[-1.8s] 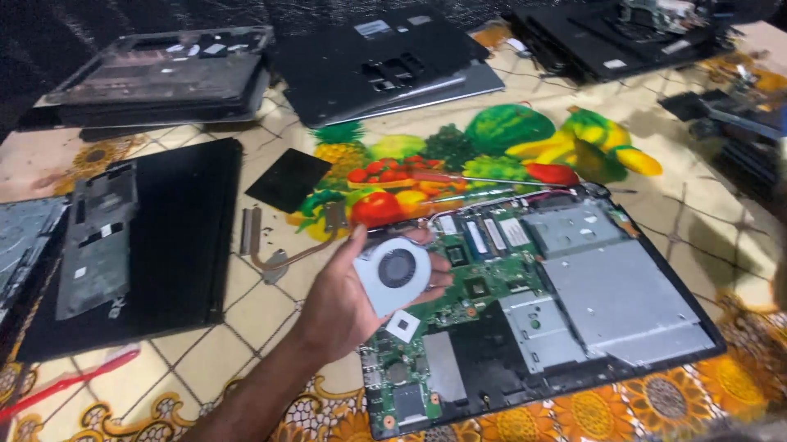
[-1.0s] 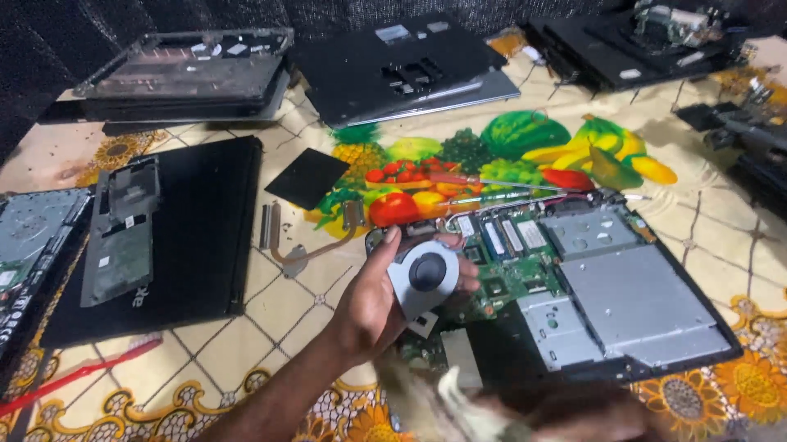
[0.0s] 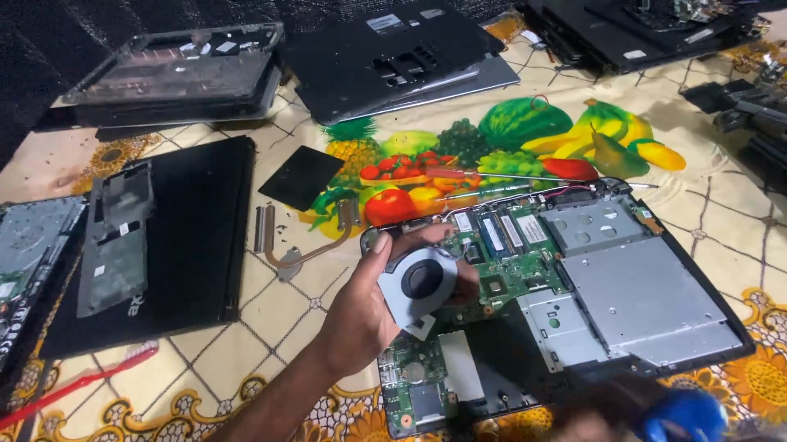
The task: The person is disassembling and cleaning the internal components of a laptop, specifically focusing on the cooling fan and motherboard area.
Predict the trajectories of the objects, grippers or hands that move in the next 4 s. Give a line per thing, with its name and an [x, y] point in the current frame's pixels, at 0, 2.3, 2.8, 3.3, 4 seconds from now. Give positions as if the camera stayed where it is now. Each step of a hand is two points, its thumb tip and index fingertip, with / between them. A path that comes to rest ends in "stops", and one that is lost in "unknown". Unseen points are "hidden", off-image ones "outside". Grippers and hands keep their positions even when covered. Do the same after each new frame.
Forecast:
silver laptop cooling fan: [418, 284] [425, 296] [436, 284] [452, 262] [459, 273]
wide paintbrush with blue-tipped cream handle: [639, 430] [638, 353] [626, 325] [554, 387] [602, 301]
left hand: [387, 235]/[450, 230] [399, 253]/[450, 264] [429, 256]/[442, 257] [419, 257]/[428, 235] [443, 289]/[448, 246]
right hand: [547, 422]/[530, 386] [758, 368]/[744, 341] [610, 322]/[586, 308] [649, 352]/[654, 324] [639, 307]/[620, 290]

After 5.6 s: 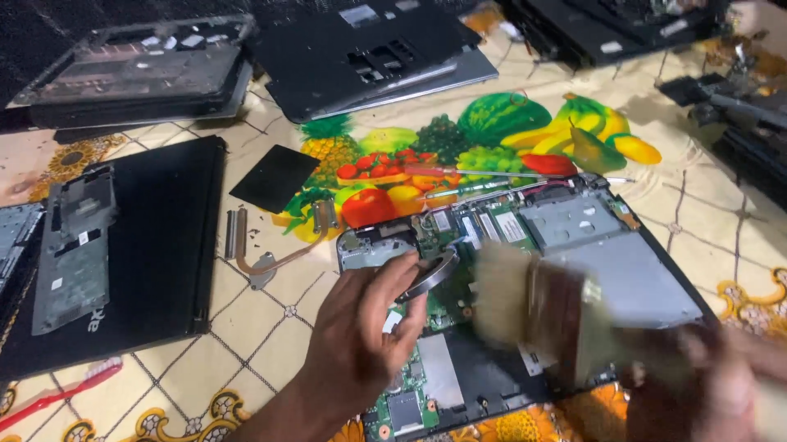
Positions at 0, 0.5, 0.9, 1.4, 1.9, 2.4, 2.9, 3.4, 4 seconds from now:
silver laptop cooling fan: [428, 277] [420, 277] [425, 255] [438, 275] [448, 271] [444, 275] [469, 310] [472, 278] [454, 285]
wide paintbrush with blue-tipped cream handle: [596, 327] [627, 298] [525, 357] [636, 297] [638, 277] [776, 269] [740, 272] stops
left hand: [420, 300]/[412, 258] [413, 286]/[391, 229] [409, 267]/[390, 226] [414, 279]/[416, 240] [413, 299]/[425, 263] [406, 302]/[436, 280] [426, 325]/[440, 321] [398, 271]/[409, 220] [431, 276]/[443, 242]
right hand: [627, 337]/[634, 323] [711, 330]/[690, 325] [614, 394]/[608, 383] [700, 331]/[640, 299] [683, 324]/[670, 313] [777, 287]/[763, 258] [586, 382]/[590, 260] [480, 332]/[464, 229] [476, 364]/[475, 314]

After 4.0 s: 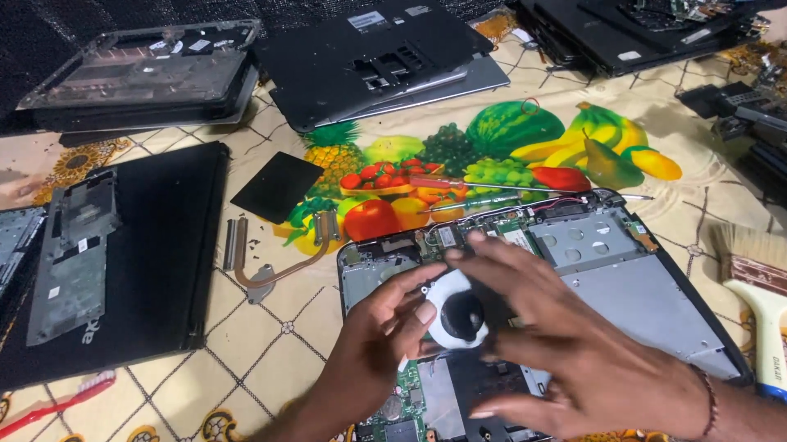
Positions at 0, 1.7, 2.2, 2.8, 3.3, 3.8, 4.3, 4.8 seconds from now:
silver laptop cooling fan: [456, 312] [436, 283] [439, 292] [432, 283] [363, 233] [374, 267] [385, 278] [383, 271]
left hand: [432, 304]/[446, 264] [404, 287]/[418, 245] [406, 292]/[416, 249] [399, 277]/[408, 242] [333, 232]/[332, 211] [348, 253]/[352, 235] [366, 269]/[364, 248] [365, 271]/[362, 243]
right hand: [477, 408]/[477, 349] [596, 409]/[572, 391] unknown

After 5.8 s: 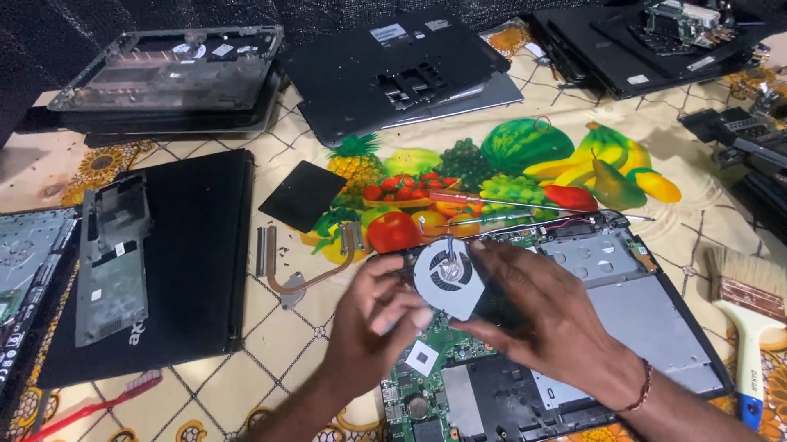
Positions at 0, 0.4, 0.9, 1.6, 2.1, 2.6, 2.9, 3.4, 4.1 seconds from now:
silver laptop cooling fan: [449, 277] [419, 285] [405, 298] [407, 293] [407, 296] [414, 293] [412, 291] [416, 296] [411, 291]
left hand: [419, 312]/[403, 267] [396, 280]/[396, 245] [388, 271]/[397, 259] [407, 326]/[397, 257] [407, 328]/[400, 266] [413, 325]/[405, 267] [415, 324]/[403, 266] [429, 329]/[408, 268] [402, 305]/[391, 279]
right hand: [457, 334]/[472, 251] [486, 301]/[467, 247] [485, 304]/[455, 274] [495, 290]/[478, 247] [497, 285]/[483, 244] [501, 276]/[486, 241] [490, 285]/[478, 250] [464, 311]/[448, 295] [438, 258]/[424, 256]

